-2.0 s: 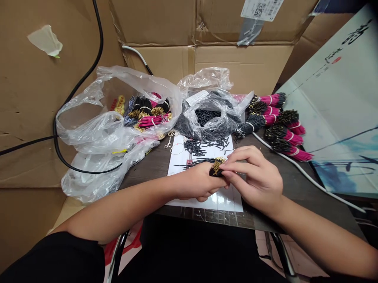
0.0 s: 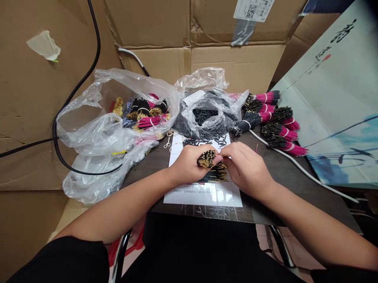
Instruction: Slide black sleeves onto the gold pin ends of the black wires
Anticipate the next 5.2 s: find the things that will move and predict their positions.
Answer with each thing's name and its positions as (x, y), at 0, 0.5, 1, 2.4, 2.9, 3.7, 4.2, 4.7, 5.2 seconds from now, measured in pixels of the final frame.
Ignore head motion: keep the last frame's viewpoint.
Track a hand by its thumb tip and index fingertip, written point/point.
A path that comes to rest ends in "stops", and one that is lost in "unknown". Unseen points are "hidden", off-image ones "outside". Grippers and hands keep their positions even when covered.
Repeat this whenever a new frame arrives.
bundle of black wires with gold pins: (207, 160) (205, 158) (209, 158) (204, 152) (203, 155) (207, 158) (206, 159) (208, 162) (210, 164)
left hand: (219, 162)/(216, 160) (215, 160)/(216, 161) (212, 160)/(215, 158) (219, 151)/(213, 156) (223, 161)/(218, 161) (229, 167)/(220, 169) (224, 164)/(216, 169) (209, 162)/(215, 157) (210, 162)/(215, 158)
right hand: (224, 159)/(218, 159) (224, 159)/(224, 154) (229, 164)/(226, 159) (218, 164)/(224, 148) (204, 178)/(200, 174) (205, 180)/(204, 179) (205, 182)/(203, 183) (223, 160)/(217, 154) (223, 159)/(220, 155)

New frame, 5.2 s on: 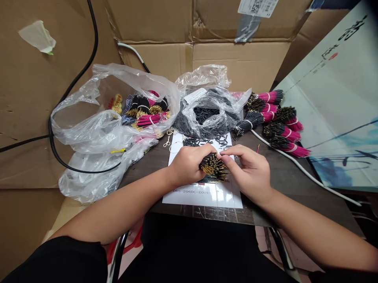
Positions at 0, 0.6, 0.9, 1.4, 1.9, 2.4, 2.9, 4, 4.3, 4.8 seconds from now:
bundle of black wires with gold pins: (210, 164) (213, 165) (214, 165) (214, 165) (213, 164) (208, 159) (206, 164) (203, 160) (203, 157) (207, 165)
small black sleeve: hidden hidden hidden hidden hidden hidden hidden hidden (221, 142) (223, 157)
left hand: (210, 162)/(216, 159) (214, 164)/(217, 159) (214, 165)/(217, 159) (211, 164)/(215, 158) (210, 162)/(212, 157) (210, 162)/(213, 161) (204, 167)/(215, 164) (210, 161)/(214, 162) (212, 158)/(214, 158) (219, 166)/(220, 165)
right hand: (224, 159)/(221, 155) (229, 177)/(222, 174) (230, 176)/(223, 173) (231, 176)/(222, 175) (226, 174)/(219, 167) (233, 145)/(229, 140) (224, 144)/(224, 145) (226, 144)/(220, 142) (229, 147)/(223, 140) (229, 161)/(224, 154)

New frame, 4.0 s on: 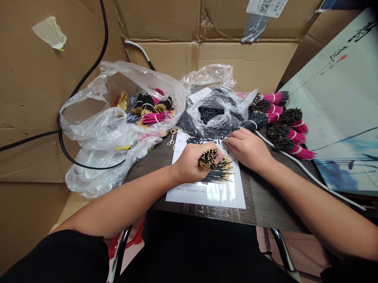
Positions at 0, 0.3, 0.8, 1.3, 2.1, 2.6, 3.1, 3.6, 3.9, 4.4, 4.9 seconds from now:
bundle of black wires with gold pins: (208, 159) (208, 156) (212, 164) (214, 165) (217, 163) (218, 163) (217, 163) (217, 164) (217, 161) (216, 161) (216, 164)
small black sleeve: hidden (227, 141) (230, 156) (225, 155) (234, 166) (231, 167) hidden hidden hidden hidden hidden
left hand: (215, 160)/(220, 162) (218, 158)/(220, 158) (224, 166)/(225, 164) (219, 165)/(222, 163) (219, 166)/(223, 161) (220, 166)/(222, 161) (218, 165)/(220, 161) (216, 165)/(219, 160) (219, 165)/(218, 164) (233, 171)/(225, 173) (240, 175)/(235, 173)
right hand: (231, 144)/(224, 142) (235, 147)/(229, 139) (235, 161)/(231, 153) (235, 162)/(226, 156) (235, 171)/(236, 168) (231, 172)/(232, 170) (230, 173)/(230, 172) (228, 174)/(228, 172) (226, 176)/(231, 160) (212, 178)/(214, 179) (211, 184)/(218, 186)

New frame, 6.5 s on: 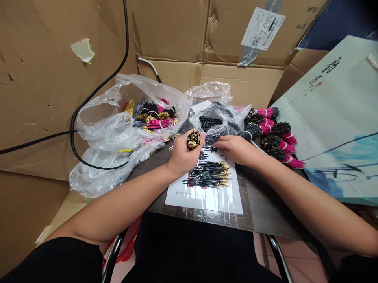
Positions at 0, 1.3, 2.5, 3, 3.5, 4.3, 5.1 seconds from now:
bundle of black wires with gold pins: (193, 140) (211, 161) (211, 166) (212, 166) (212, 166) (215, 168) (211, 163)
small black sleeve: hidden hidden hidden hidden hidden (225, 171) (225, 162)
left hand: (206, 135)/(202, 145) (225, 165)/(218, 164) (222, 167)/(221, 166) (220, 166)/(220, 166) (222, 165)/(221, 165) (218, 169)/(219, 167) (218, 165)/(219, 165)
right hand: (219, 148)/(211, 148) (229, 163)/(222, 163) (229, 165)/(227, 164) (231, 164)/(228, 163) (230, 164)/(228, 163) (229, 177)/(228, 173) (228, 166)/(226, 164)

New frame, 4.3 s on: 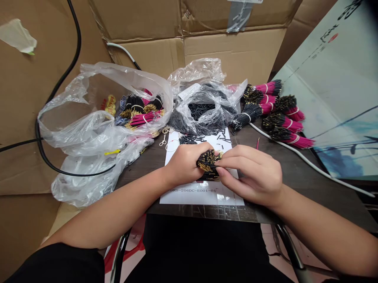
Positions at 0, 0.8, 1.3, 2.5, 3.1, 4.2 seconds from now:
bundle of black wires with gold pins: (207, 161) (201, 157) (205, 157) stops
small black sleeve: (215, 165) (216, 153) (223, 165) (216, 162) hidden (224, 160)
left hand: (210, 162)/(212, 159) (210, 157)/(210, 158) (211, 159)/(211, 155) (203, 157)/(209, 152) (206, 156)/(210, 154) (218, 157)/(212, 161)
right hand: (221, 171)/(218, 168) (220, 158)/(217, 156) (225, 170)/(223, 167) (223, 170)/(220, 164) (221, 169)/(214, 156) (227, 164)/(223, 157)

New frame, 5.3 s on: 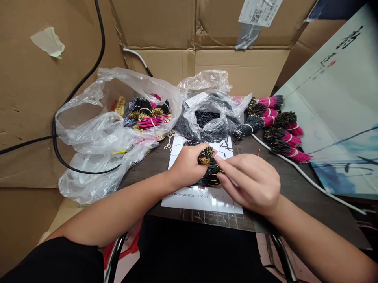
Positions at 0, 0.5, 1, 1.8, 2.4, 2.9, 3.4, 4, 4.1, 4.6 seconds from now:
bundle of black wires with gold pins: (207, 156) (202, 153) (202, 152) (205, 160) (208, 162) (209, 163) stops
small black sleeve: hidden hidden (227, 137) (225, 153) (213, 166) (216, 165) (216, 164) hidden hidden hidden
left hand: (213, 158)/(211, 161) (205, 155)/(207, 156) (211, 153)/(209, 157) (213, 160)/(213, 161) (216, 163)/(212, 162) (216, 165)/(212, 163) (211, 164)/(212, 164) (210, 165)/(210, 164) (210, 166)/(209, 166) (208, 169)/(210, 168)
right hand: (224, 176)/(219, 159) (225, 145)/(224, 145) (231, 139)/(229, 141) (232, 160)/(229, 146) (218, 173)/(217, 164) (221, 172)/(219, 163) (223, 174)/(219, 161) (221, 165)/(218, 161) (222, 166)/(218, 162) (220, 170)/(220, 165)

